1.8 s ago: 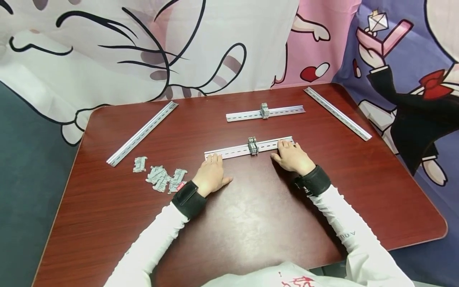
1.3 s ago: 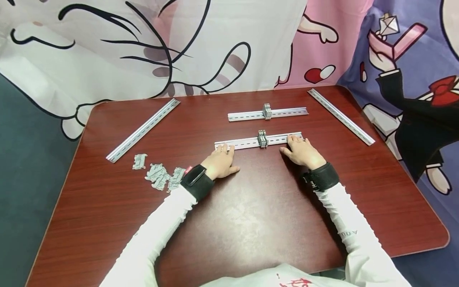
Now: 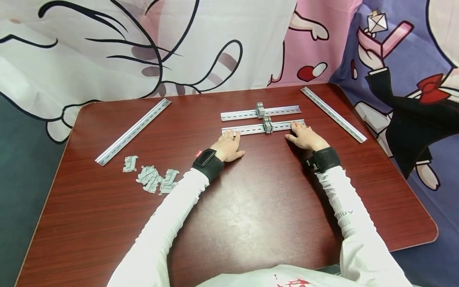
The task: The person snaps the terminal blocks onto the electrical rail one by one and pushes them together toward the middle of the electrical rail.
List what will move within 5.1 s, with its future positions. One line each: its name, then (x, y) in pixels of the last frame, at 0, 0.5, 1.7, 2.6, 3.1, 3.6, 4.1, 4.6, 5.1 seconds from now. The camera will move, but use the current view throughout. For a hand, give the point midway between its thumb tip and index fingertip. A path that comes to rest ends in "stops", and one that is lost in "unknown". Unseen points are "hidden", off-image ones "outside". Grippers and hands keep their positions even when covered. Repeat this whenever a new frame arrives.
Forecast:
slotted silver metal rail: (134, 132) (134, 132) (134, 132) (132, 131) (136, 130) (141, 131) (147, 133) (157, 136) (168, 139)
right hand: (284, 129) (283, 128) (271, 128) (146, 122) (149, 124) (155, 128) (166, 134) (174, 141) (185, 149)

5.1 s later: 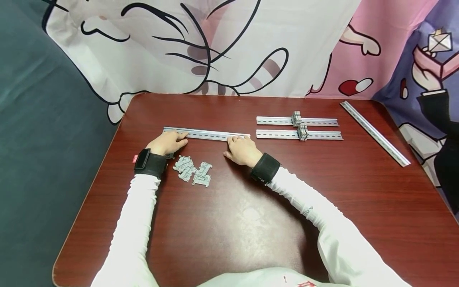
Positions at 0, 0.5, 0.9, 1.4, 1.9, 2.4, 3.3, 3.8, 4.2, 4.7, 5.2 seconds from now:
slotted silver metal rail: (207, 135) (219, 140) (230, 144) (241, 147) (252, 150) (264, 155) (277, 159) stops
left hand: (182, 136) (192, 140) (200, 144) (210, 148) (221, 153) (231, 162) (247, 174) (244, 175) (242, 174) (242, 178) (241, 183)
right hand: (221, 147) (233, 155) (245, 158) (257, 160) (270, 163) (284, 164) (299, 163) (300, 163) (286, 163) (208, 158) (197, 170)

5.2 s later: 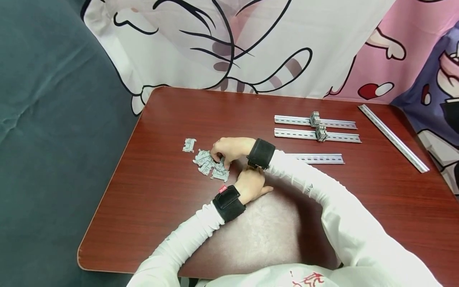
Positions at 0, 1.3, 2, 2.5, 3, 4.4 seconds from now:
gray terminal block: (222, 164) (267, 158) (262, 157) (262, 157) (262, 160) hidden
right hand: (218, 165) (263, 160) (258, 162) (258, 162) (256, 156) unknown

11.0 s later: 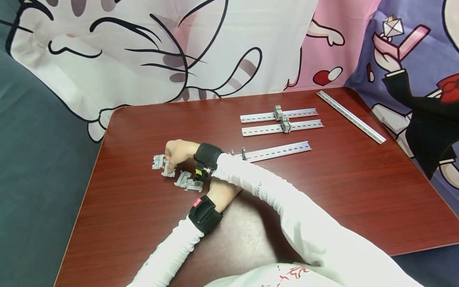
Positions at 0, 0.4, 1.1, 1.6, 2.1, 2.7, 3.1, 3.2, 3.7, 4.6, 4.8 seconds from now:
gray terminal block: (169, 168) (188, 144) (276, 137) (287, 145) (287, 148) (286, 148) (286, 148) (287, 148) (286, 148) (277, 149) (275, 150)
left hand: (232, 184) (233, 175) stops
right hand: (165, 165) (185, 145) (275, 138) (287, 146) (286, 147) (284, 146) (284, 148) (285, 149) (284, 150) (277, 151) (274, 152)

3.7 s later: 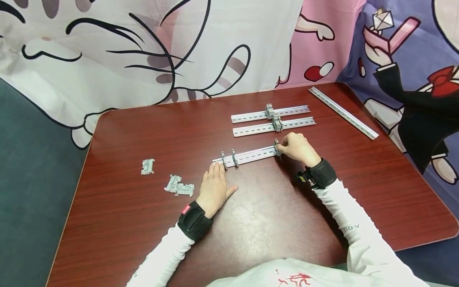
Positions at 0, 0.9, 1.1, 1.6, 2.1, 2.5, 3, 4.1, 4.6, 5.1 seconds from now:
gray terminal block: (235, 158) (235, 158) (235, 158) (235, 158) (234, 157) (235, 156) (239, 157) (255, 151) (259, 150) (261, 149)
gray terminal block: (277, 147) (268, 150) (266, 151) (264, 151) (265, 150) (265, 150) (265, 150) hidden hidden hidden
right hand: (276, 150) (268, 151) (265, 153) (264, 152) (231, 158) (233, 159) (238, 159) (254, 154) (258, 153) (260, 152)

